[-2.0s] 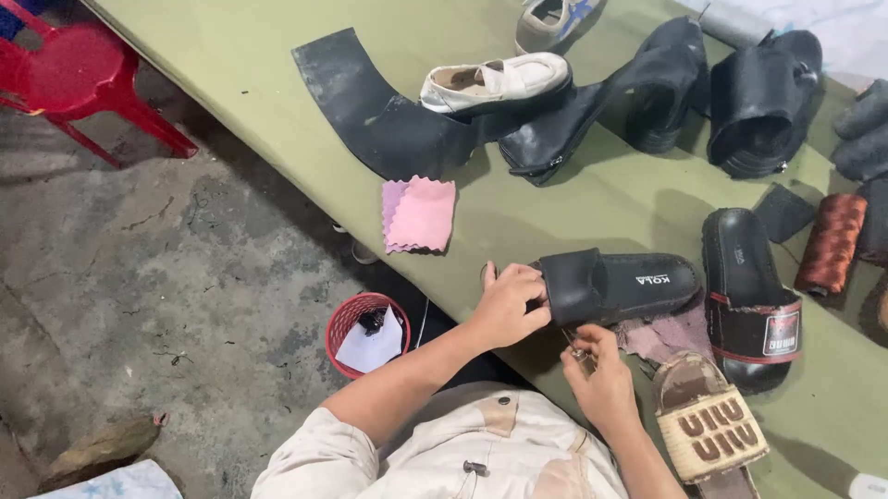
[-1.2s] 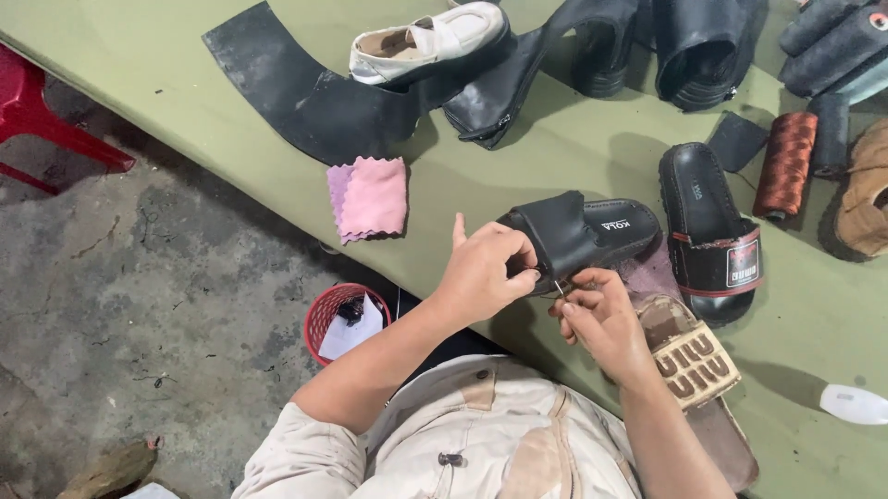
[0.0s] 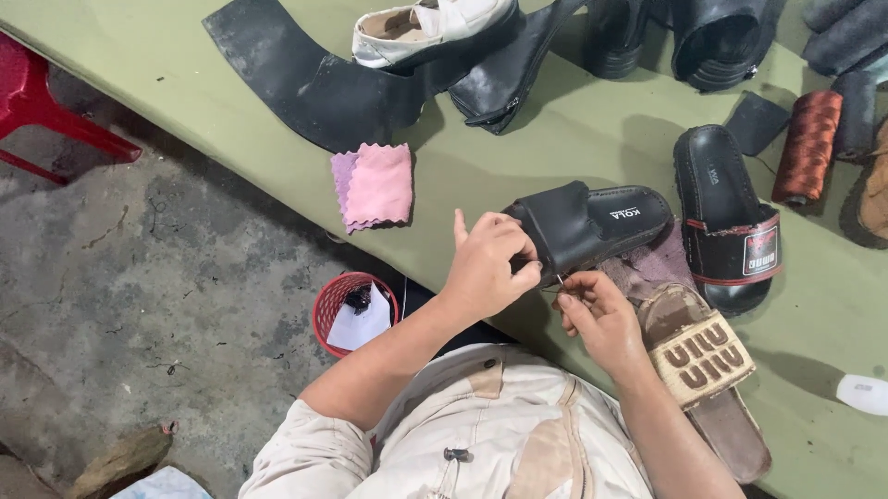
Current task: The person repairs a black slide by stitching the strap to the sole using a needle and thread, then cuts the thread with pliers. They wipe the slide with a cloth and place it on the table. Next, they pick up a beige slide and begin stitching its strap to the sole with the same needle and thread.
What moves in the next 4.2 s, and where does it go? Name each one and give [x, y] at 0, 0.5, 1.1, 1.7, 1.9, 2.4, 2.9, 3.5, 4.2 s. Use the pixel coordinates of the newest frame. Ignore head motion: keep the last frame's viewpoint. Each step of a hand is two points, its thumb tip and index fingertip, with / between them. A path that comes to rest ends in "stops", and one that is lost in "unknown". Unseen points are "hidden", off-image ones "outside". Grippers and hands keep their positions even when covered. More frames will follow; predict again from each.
wooden-handled stitching needle (awl): [573, 301] [572, 304] [575, 308] [575, 310] [576, 309] [572, 311] [569, 311] [575, 337] [557, 310]
left hand: [534, 266]/[530, 269] [542, 287]/[543, 252] [552, 296]/[532, 282] [536, 276]/[535, 280] [538, 266]/[536, 271] [531, 261]/[522, 268] [527, 278]/[521, 282] [521, 272]/[512, 279] [513, 267]/[503, 270]
right hand: [566, 297]/[568, 282] [570, 299]/[572, 286] [570, 302]/[572, 299] [566, 304]/[571, 301] [568, 303]/[572, 300] [559, 308]/[561, 306] [558, 306]/[558, 308] [558, 313]/[561, 302] [547, 302]/[542, 303]

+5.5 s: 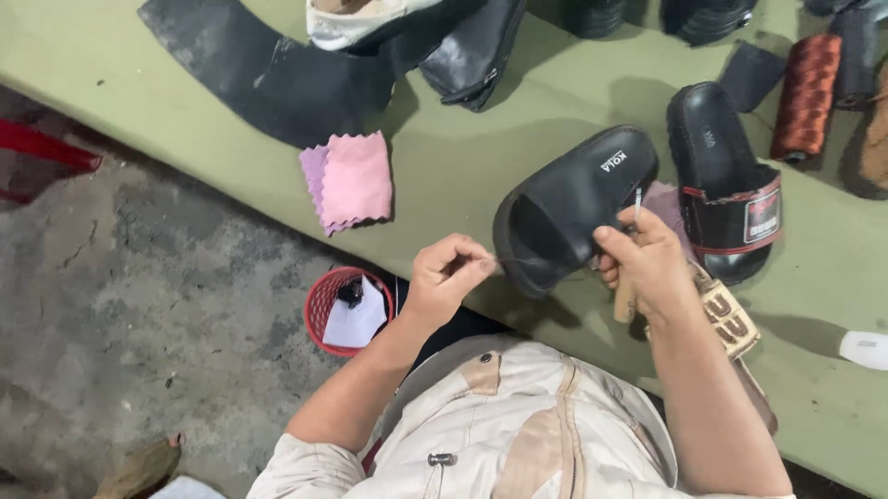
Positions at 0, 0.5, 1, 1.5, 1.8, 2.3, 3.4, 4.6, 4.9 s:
black KOLA slide with plain strap: [574, 205] [597, 164] [587, 157] [576, 180] stops
wooden-handled stitching needle (awl): [630, 261] [652, 220] [620, 225] [601, 248] [585, 299] [582, 293] [578, 289] [573, 273] [575, 278]
thin dark stitching thread: [524, 262] hidden hidden hidden [551, 272] [551, 272] [551, 272] hidden hidden
left hand: [492, 261]/[491, 265] [583, 242]/[586, 208] [528, 228]/[522, 231] [510, 241]/[507, 247] [514, 240]/[510, 246] [516, 245]/[509, 251] [517, 253]/[510, 253] stops
right hand: [599, 228]/[616, 220] [618, 186]/[625, 187] [595, 191]/[593, 193] [576, 227]/[586, 198] [581, 315]/[560, 285] [569, 302]/[568, 278] [565, 300]/[569, 279] [560, 280]/[567, 269] [572, 299]/[584, 273]

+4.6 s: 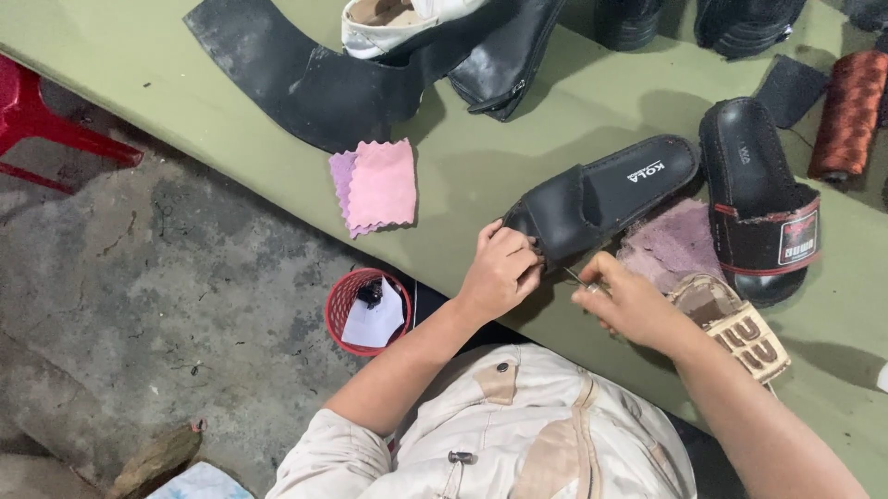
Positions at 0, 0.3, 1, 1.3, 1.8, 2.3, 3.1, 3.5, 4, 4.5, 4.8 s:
wooden-handled stitching needle (awl): [594, 288] [596, 293] [598, 295] [595, 295] [594, 295] [593, 296] [584, 298] [575, 286] [580, 293] [574, 289] [575, 286]
left hand: [538, 265]/[533, 267] [541, 268]/[534, 265] [534, 254]/[530, 252] [537, 251]/[530, 252] [531, 262]/[523, 267] [536, 251]/[529, 250] [533, 265]/[523, 267] [535, 266]/[524, 266] [530, 274]/[523, 277] [528, 275]/[524, 269] [530, 275]/[524, 269]
right hand: [581, 296]/[588, 285] [592, 315]/[606, 289] [587, 308]/[603, 289] [583, 308]/[597, 292] [589, 306]/[600, 291] [584, 309]/[594, 291] [577, 311]/[579, 287] [569, 290]/[567, 290] [569, 299]/[576, 289] [564, 290]/[567, 284] [562, 279]/[571, 287]

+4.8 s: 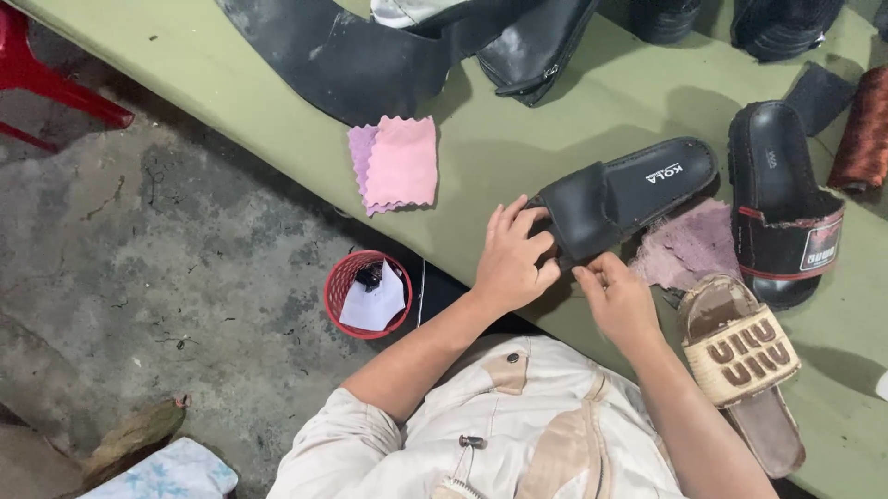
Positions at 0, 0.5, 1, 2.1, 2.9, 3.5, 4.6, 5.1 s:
wooden-handled stitching needle (awl): [594, 277] [597, 279] [595, 279] [629, 311] [667, 305] stops
left hand: [552, 263]/[545, 257] [553, 263]/[545, 259] [554, 263]/[544, 255] [572, 270]/[546, 247] [565, 263]/[548, 245] [560, 261]/[549, 243] [577, 308]/[587, 288] [577, 302]/[569, 290]
right hand: [581, 269]/[589, 278] [581, 275]/[599, 279] [580, 276]/[597, 281] [625, 321]/[627, 308] [589, 274]/[590, 274] [581, 296]/[578, 289] [592, 303]/[591, 295] [586, 289]/[586, 279]

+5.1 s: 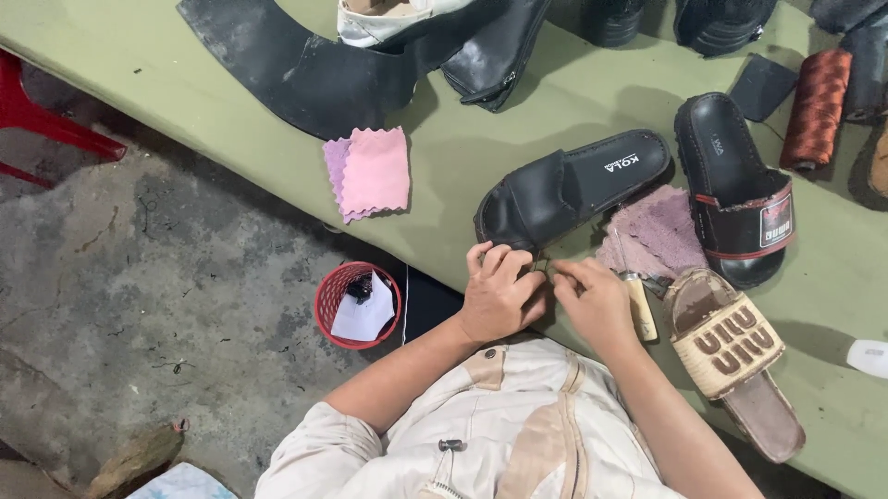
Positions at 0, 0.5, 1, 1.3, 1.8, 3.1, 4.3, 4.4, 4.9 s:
black KOLA slide with plain strap: [572, 189] [572, 189] [572, 189] [572, 189] [572, 189] [572, 189] [540, 196] [540, 200] [547, 198]
thin dark stitching thread: [545, 266] [539, 265] [538, 266] [551, 269] [539, 263] [541, 262] [496, 239] [475, 234] [466, 246]
left hand: [545, 291]/[536, 280] [536, 293]/[537, 277] [536, 291]/[538, 277] [534, 290]/[536, 278] [533, 292]/[532, 280] [435, 189]/[439, 193] [464, 175]/[463, 171] [455, 191]/[451, 171] [461, 222]/[461, 221]
right hand: [555, 279]/[554, 269] [545, 260]/[547, 257] [550, 257]/[552, 259] [564, 276]/[568, 280] [542, 267]/[558, 262] [553, 282]/[551, 282] [578, 276]/[577, 288] [578, 292]/[580, 286] [638, 314]/[633, 282]

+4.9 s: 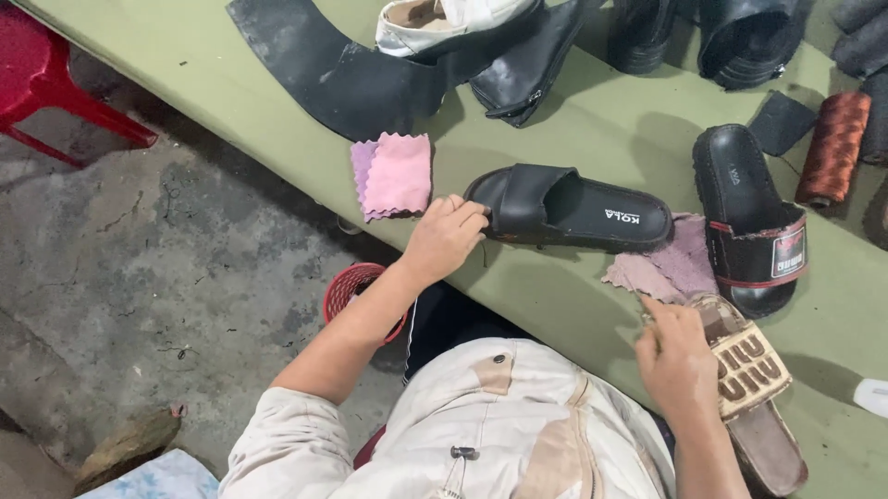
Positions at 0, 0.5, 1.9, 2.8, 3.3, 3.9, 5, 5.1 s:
black KOLA slide with plain strap: [568, 209] [588, 203] stops
wooden-handled stitching needle (awl): [649, 317] [584, 306] [623, 324] [599, 298] [590, 285] [578, 273] stops
thin dark stitching thread: [484, 249] [482, 232] [485, 227] [483, 228] [481, 227] [480, 227] [528, 250] [529, 250]
left hand: [481, 226]/[482, 225] [545, 265]/[539, 267] [542, 273]/[536, 263] [543, 270]/[537, 268] [539, 269]/[534, 268] [538, 271]/[533, 268] [526, 250]/[520, 255] [525, 252]/[520, 258]
right hand: [650, 330]/[647, 298] [579, 319]/[575, 293] [620, 336]/[607, 316] [596, 308]/[588, 293] [595, 299]/[588, 286] [579, 282]/[575, 274] [580, 287]/[587, 274] [581, 286]/[585, 270]

